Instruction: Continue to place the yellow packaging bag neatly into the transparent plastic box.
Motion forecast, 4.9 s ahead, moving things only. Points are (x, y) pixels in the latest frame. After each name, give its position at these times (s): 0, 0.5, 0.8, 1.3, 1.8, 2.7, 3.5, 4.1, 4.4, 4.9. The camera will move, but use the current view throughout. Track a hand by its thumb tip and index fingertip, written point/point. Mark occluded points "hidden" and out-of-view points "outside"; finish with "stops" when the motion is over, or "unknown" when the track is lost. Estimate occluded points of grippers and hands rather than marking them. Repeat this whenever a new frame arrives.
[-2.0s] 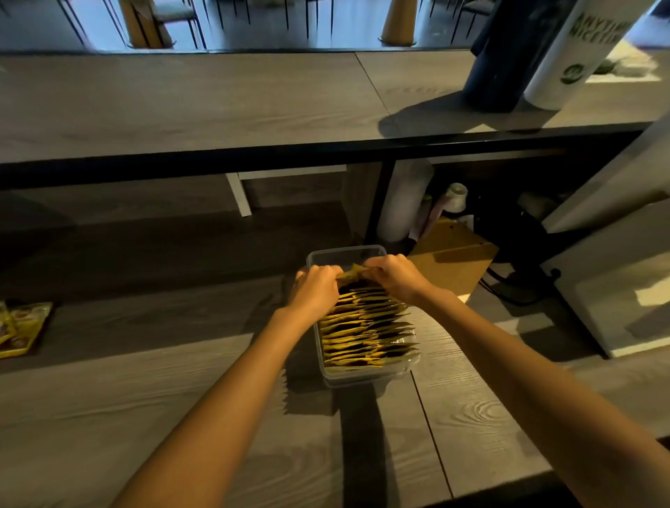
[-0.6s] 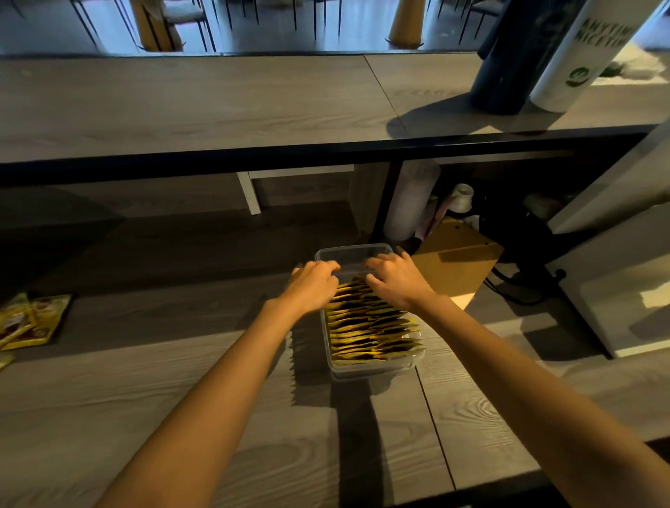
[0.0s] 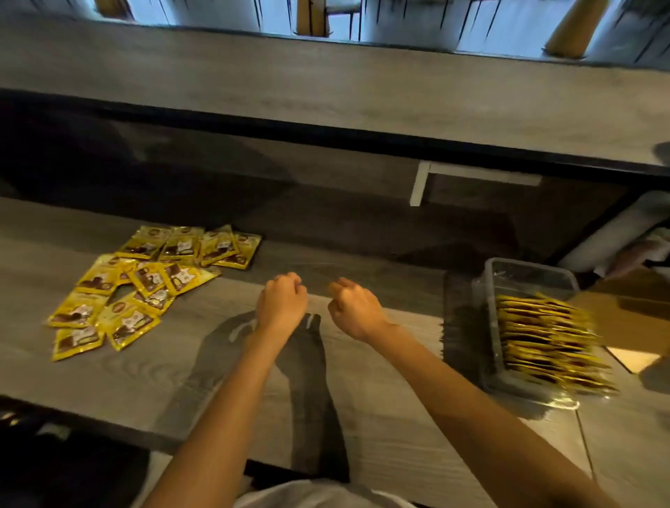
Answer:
yellow packet: (148, 279) (148, 279) (150, 278) (224, 290) (288, 344) (315, 341) (550, 270) (535, 293) (533, 291) (528, 294)
yellow packet: (186, 277) (186, 277) (196, 279) (269, 294) (315, 314) (365, 337) (571, 271) (551, 295) stops
yellow packet: (156, 300) (156, 300) (156, 304) (202, 304) (208, 298) stops
left hand: (294, 283)/(298, 281) (175, 278)/(164, 260) (177, 291)/(167, 266) (238, 316)/(236, 283) (297, 338)/(286, 296) (305, 321)/(308, 313) (538, 264)/(552, 259) (525, 292)/(528, 302) (520, 291)/(515, 307) (518, 288)/(519, 280)
right hand: (333, 303)/(328, 291) (219, 283)/(208, 259) (221, 296)/(198, 275) (276, 305)/(270, 292) (315, 331)/(331, 294) (366, 324)/(369, 310) (599, 278)/(581, 263) (562, 294)/(541, 287) stops

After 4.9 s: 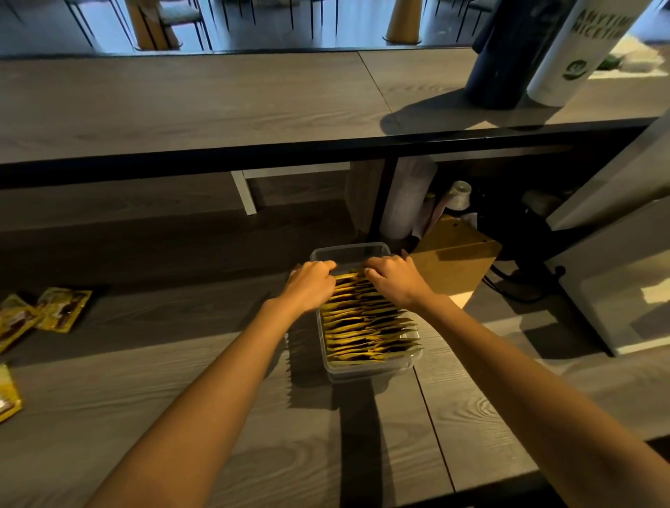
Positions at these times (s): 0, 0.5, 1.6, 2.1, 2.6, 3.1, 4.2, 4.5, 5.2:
yellow packet: (7, 394) (7, 394) (50, 388) (167, 387) (207, 408) (247, 308) (377, 212) (367, 217) (379, 247)
yellow packet: outside outside outside (100, 415) (123, 425) (193, 320) (328, 221) (331, 228) (352, 259)
left hand: (330, 275)/(336, 265) (192, 304)/(200, 292) outside (93, 417)/(89, 374) (93, 422)/(107, 385) (173, 318)/(191, 308) (306, 219)/(321, 207) (310, 229)/(327, 219) (334, 258)/(352, 253)
right hand: (366, 265)/(360, 268) (242, 317)/(232, 290) (23, 431)/(5, 407) (131, 403)/(144, 378) (173, 431)/(180, 364) (235, 305)/(242, 298) (393, 209)/(393, 197) (387, 222)/(382, 203) (387, 245)/(386, 232)

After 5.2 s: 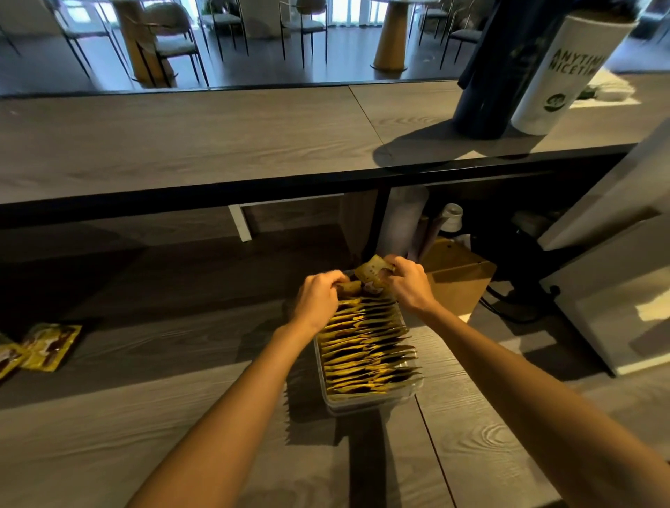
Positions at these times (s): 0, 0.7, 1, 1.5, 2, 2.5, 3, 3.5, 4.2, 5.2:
yellow packet: (375, 272) (362, 295) (364, 295) (364, 294) hidden hidden hidden hidden hidden hidden
yellow packet: (349, 286) (341, 299) (343, 300) (343, 298) hidden hidden hidden hidden hidden hidden
yellow packet: outside outside outside outside outside outside outside outside (63, 437) (283, 288)
yellow packet: outside outside outside outside outside outside outside outside (17, 481) (239, 295)
left hand: (330, 286)/(348, 280) (331, 294)/(340, 290) (333, 298)/(339, 297) (330, 294)/(336, 297) (261, 291)/(272, 282) (5, 417)/(30, 406) outside outside (19, 473)/(12, 431) (225, 290)/(236, 284)
right hand: (383, 271)/(382, 257) (370, 291)/(362, 293) (373, 292)/(359, 288) (374, 288)/(365, 287) (301, 306)/(292, 286) (81, 415)/(86, 399) outside outside (58, 450)/(99, 386) (296, 272)/(297, 262)

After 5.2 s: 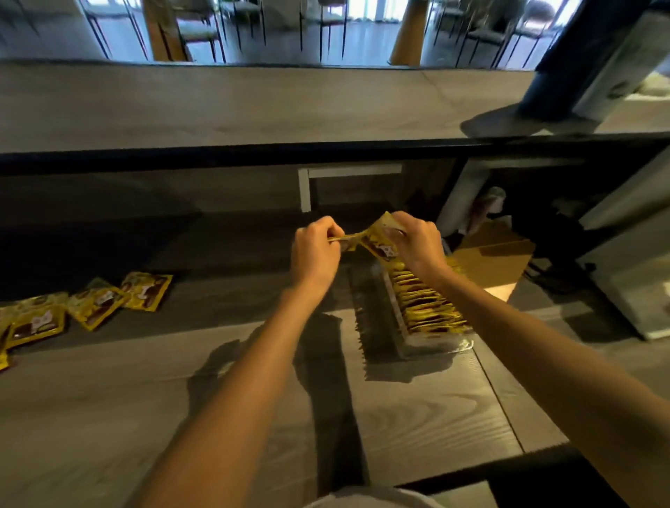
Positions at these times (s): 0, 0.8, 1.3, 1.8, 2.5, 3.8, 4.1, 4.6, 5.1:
yellow packet: (381, 238) (441, 230) (426, 251) (425, 253) (423, 253) hidden hidden hidden hidden
yellow packet: (349, 240) (419, 233) (405, 256) (407, 257) (406, 255) hidden hidden hidden hidden
yellow packet: outside outside outside outside outside outside outside (28, 385) (142, 393)
yellow packet: outside outside outside outside outside outside outside (95, 360) (175, 374)
left hand: (334, 237)/(342, 232) (404, 235)/(413, 231) (388, 257)/(399, 253) (400, 260)/(404, 254) (397, 251)/(400, 244) outside outside (57, 404)/(43, 379) (139, 399)/(124, 348)
right hand: (390, 226)/(387, 219) (453, 231)/(444, 216) (429, 246)/(419, 249) (431, 253)/(416, 252) (433, 250)/(421, 249) (32, 370)/(7, 351) (15, 389)/outside (118, 378)/(122, 377) (180, 387)/(170, 338)

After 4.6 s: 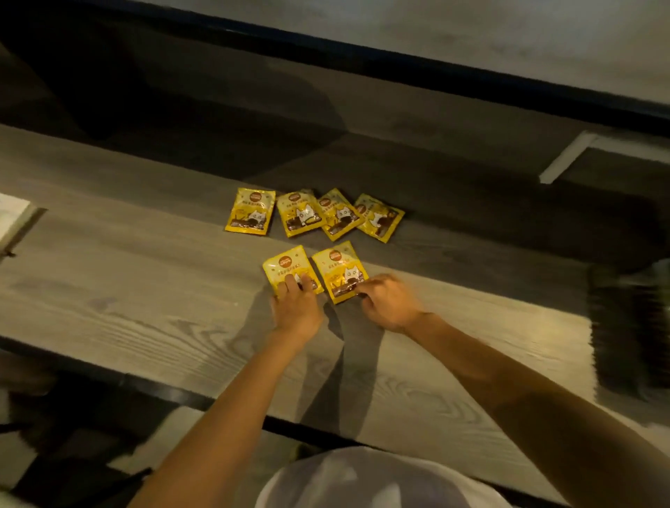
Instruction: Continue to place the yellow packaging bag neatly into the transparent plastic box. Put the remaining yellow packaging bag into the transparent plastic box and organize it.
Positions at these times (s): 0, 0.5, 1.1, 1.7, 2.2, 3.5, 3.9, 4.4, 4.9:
yellow packet: (291, 271) (374, 317) (428, 316) outside outside outside outside hidden hidden
yellow packet: (341, 271) (405, 312) (478, 330) outside outside outside outside hidden hidden
left hand: (314, 298)/(300, 270) (373, 320)/(364, 269) (413, 307)/(411, 287) outside outside outside outside (509, 277)/(501, 262) (311, 240)/(301, 225)
right hand: (362, 296)/(356, 294) (409, 325)/(405, 277) (479, 315)/(468, 292) outside outside outside outside (552, 298)/(538, 285) (357, 258)/(343, 235)

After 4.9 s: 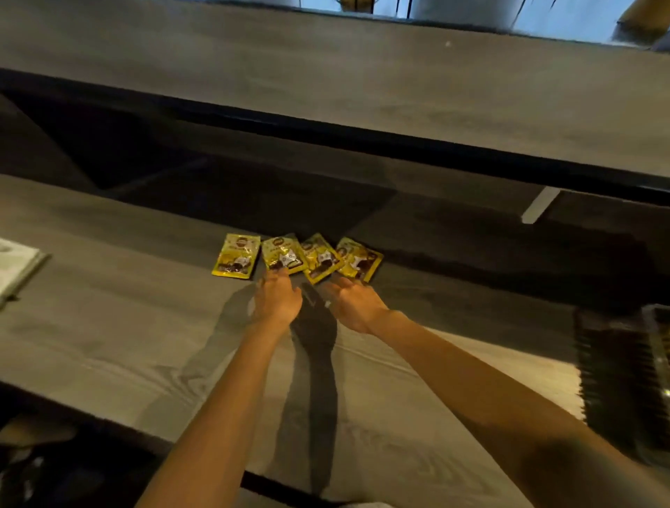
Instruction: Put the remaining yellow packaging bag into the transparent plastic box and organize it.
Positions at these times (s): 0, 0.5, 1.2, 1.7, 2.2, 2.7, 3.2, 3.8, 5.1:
yellow packet: (237, 256) (242, 260) (327, 369) (331, 374) (443, 335) outside outside outside hidden
yellow packet: (284, 253) (284, 259) (345, 340) (373, 361) (513, 346) outside outside outside outside
left hand: (290, 286)/(283, 270) (264, 296)/(249, 268) (315, 362)/(310, 321) (320, 373)/(317, 344) (435, 335)/(440, 315) outside outside outside (363, 293)/(361, 279)
right hand: (334, 303)/(323, 280) (305, 299)/(283, 271) (353, 354)/(349, 315) (380, 355)/(384, 328) (527, 344)/(525, 347) outside outside outside (415, 321)/(404, 304)

